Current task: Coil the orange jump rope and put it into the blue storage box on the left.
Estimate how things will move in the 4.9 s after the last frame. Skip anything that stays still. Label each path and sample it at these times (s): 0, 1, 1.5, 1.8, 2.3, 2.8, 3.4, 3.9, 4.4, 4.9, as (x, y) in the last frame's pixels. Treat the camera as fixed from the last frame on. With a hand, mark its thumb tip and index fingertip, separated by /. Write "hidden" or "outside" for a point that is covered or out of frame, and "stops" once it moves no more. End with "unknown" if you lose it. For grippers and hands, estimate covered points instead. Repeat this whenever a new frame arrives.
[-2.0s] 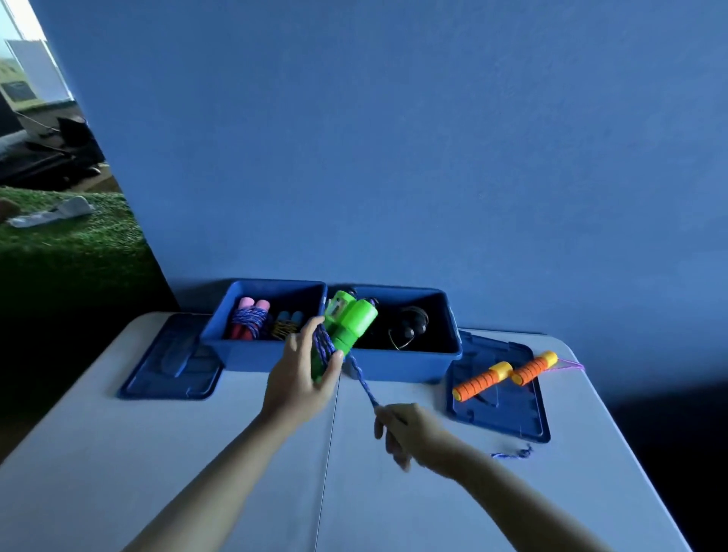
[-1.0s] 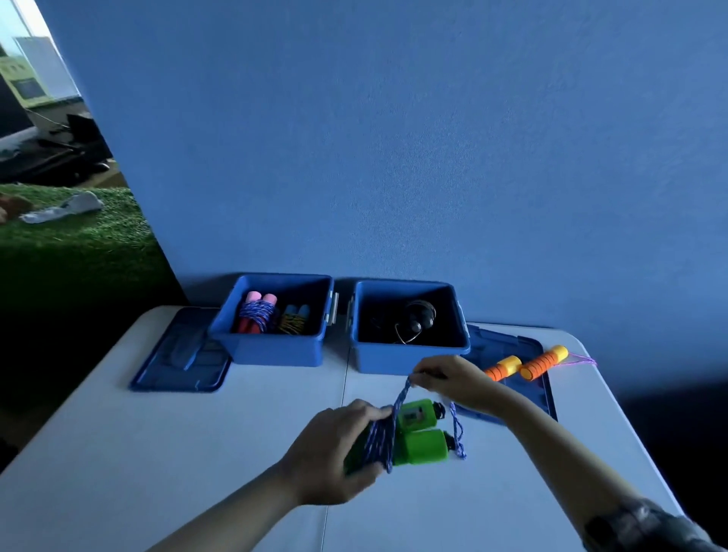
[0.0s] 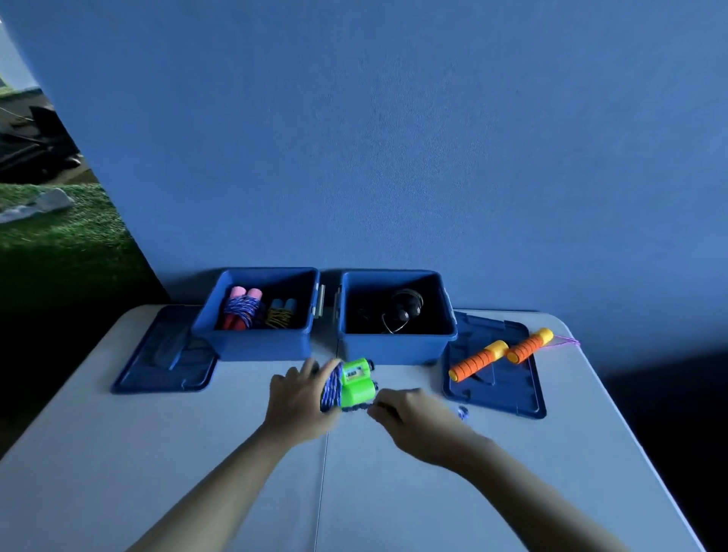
green-handled jump rope with blue cord: (337, 387) (338, 361) (369, 410) (387, 431) (406, 442) (400, 437) (414, 446) stops
left hand: (335, 410)/(337, 364) (343, 380)/(325, 333) (366, 424)/(366, 379) (395, 449)/(390, 407) (414, 443)/(409, 412) (399, 431)/(397, 409) (429, 441)/(414, 412) (409, 433)/(414, 413) (408, 436)/(412, 422) (406, 437)/(403, 403)
right hand: (372, 404)/(380, 411) (388, 424)/(379, 432) (395, 419)/(390, 424) (397, 402)/(397, 404) (411, 400)/(412, 396) (432, 397)/(417, 387) (414, 408)/(419, 407) (428, 403)/(424, 395) (420, 420)/(416, 402) (440, 411)/(430, 410)

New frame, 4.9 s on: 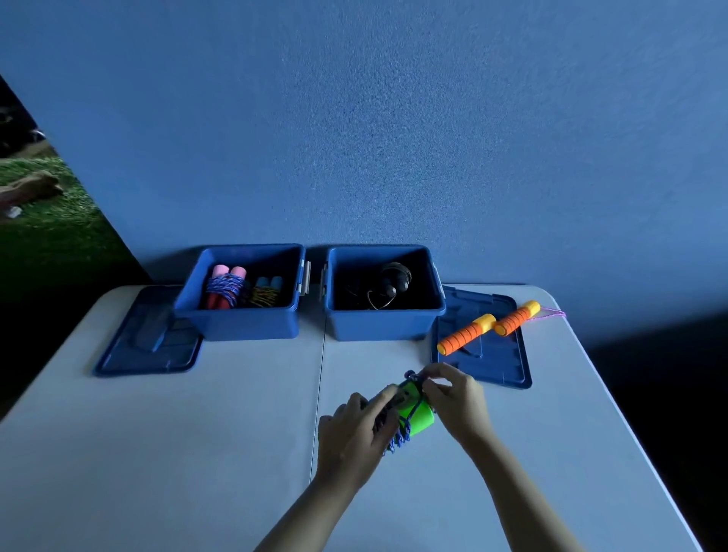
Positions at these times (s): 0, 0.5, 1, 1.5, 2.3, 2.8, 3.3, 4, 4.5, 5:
green-handled jump rope with blue cord: (399, 419) (393, 420) (381, 408) (367, 421) (367, 406) (340, 375) (275, 287) (261, 292) (255, 284) (257, 285)
left hand: (393, 412)/(390, 379) (402, 421)/(381, 385) (384, 404)/(372, 380) (352, 419)/(359, 396) (354, 375)/(352, 365) (344, 368)/(325, 340) (219, 286)/(218, 274) (218, 289)/(204, 266) (232, 297)/(224, 278) (378, 311)/(368, 286)
right hand: (427, 386)/(418, 384) (419, 391)/(411, 385) (412, 390)/(404, 388) (378, 417)/(380, 412) (350, 440)/(369, 362) (341, 391)/(345, 349) (261, 292)/(286, 264) (239, 300)/(259, 268) (262, 291)/(270, 280) (426, 289)/(427, 275)

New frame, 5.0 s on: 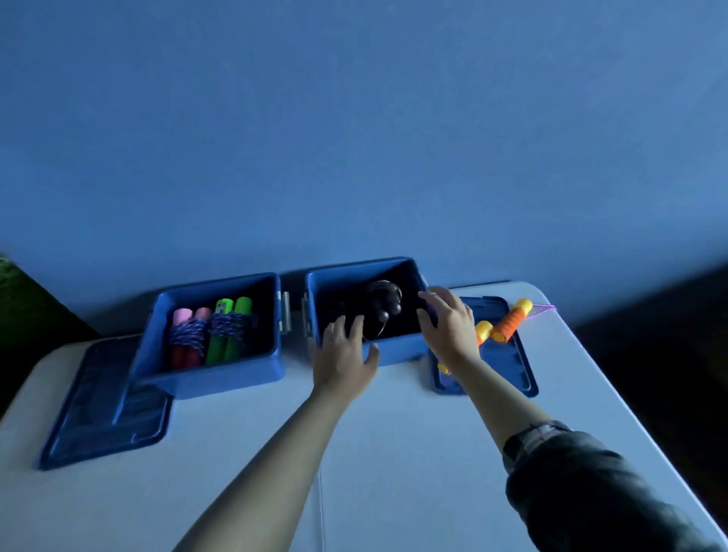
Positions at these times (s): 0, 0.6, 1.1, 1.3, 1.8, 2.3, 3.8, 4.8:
orange-handled jump rope with purple cord: (493, 332) (493, 330) (506, 342) (507, 367) (433, 461) (380, 485) (368, 471) (255, 387)
left hand: (373, 346)/(358, 317) (477, 349)/(473, 324) (476, 365)/(473, 342) (473, 382)/(473, 360) (406, 467)/(411, 435) (363, 497)/(360, 480) (373, 508)/(381, 467) (270, 386)/(258, 363)
right hand: (423, 313)/(421, 297) (497, 331)/(504, 315) (516, 356)/(519, 333) (515, 397)/(517, 368) (426, 520)/(427, 475) (406, 501)/(390, 475) (408, 446)/(409, 457) (325, 458)/(320, 478)

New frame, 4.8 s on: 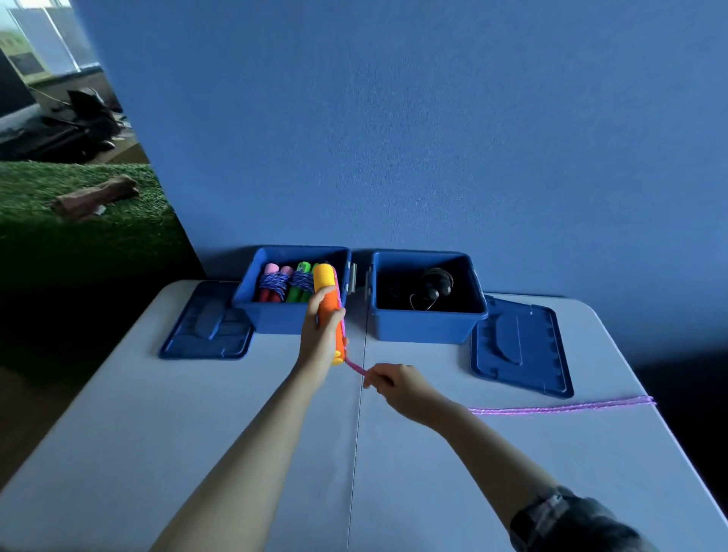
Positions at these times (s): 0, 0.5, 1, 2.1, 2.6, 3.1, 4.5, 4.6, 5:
orange-handled jump rope with purple cord: (330, 312) (329, 338) (383, 393) (347, 367) (368, 398) (327, 309) (374, 371) (369, 356) (326, 308)
right hand: (373, 375)/(367, 390) (415, 342)/(413, 351) (410, 330)/(406, 335) (373, 341)/(376, 350) (393, 355)/(394, 358) (372, 384)/(363, 393) (414, 382)/(410, 384) (396, 379)/(395, 393) (387, 390)/(376, 400)

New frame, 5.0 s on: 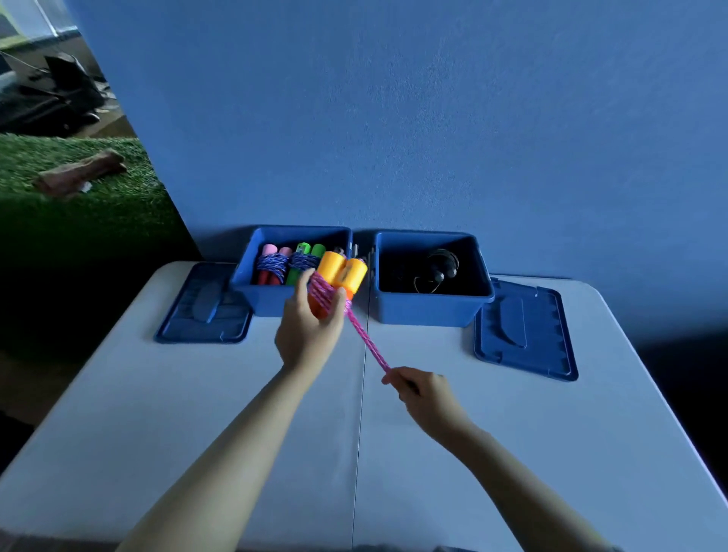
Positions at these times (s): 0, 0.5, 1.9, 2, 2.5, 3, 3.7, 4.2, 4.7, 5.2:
orange-handled jump rope with purple cord: (330, 291) (378, 396) (386, 395) (393, 405) (396, 409) (409, 405) (409, 415) (406, 414) (406, 410) (403, 402)
left hand: (340, 289)/(312, 269) (382, 410)/(381, 364) (389, 401)/(387, 360) (397, 413)/(397, 368) (415, 410)/(396, 383) (417, 406)/(414, 382) (416, 408)/(417, 384) (422, 408)/(413, 380) (411, 401)/(416, 384) (409, 386)/(415, 371)
right hand: (394, 376)/(382, 386) (409, 365)/(409, 377) (409, 383)/(400, 375) (408, 387)/(404, 375) (410, 390)/(419, 368) (419, 376)/(417, 373) (420, 389)/(420, 380) (421, 390)/(424, 382) (425, 381)/(433, 381) (441, 382)/(443, 390)

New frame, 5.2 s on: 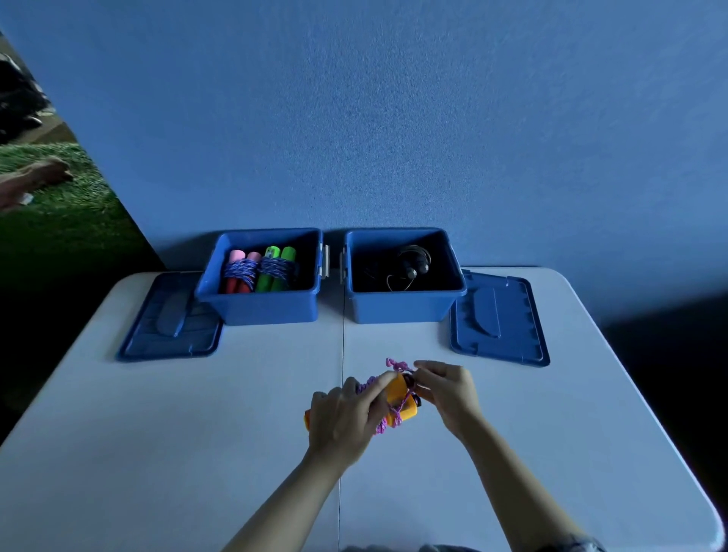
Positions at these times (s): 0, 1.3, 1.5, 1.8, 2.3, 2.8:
orange-handled jump rope with purple cord: (381, 404) (367, 392) (365, 387) (369, 385) (346, 353) (303, 268)
left hand: (386, 388)/(391, 372) (370, 372)/(370, 350) (358, 354)/(363, 343) (362, 350)/(360, 338) (331, 324)/(331, 319) (244, 282)/(240, 273)
right hand: (418, 380)/(421, 388) (386, 386)/(382, 386) (356, 386)/(387, 350) (357, 403)/(376, 352) (352, 359)/(352, 324) (305, 274)/(313, 252)

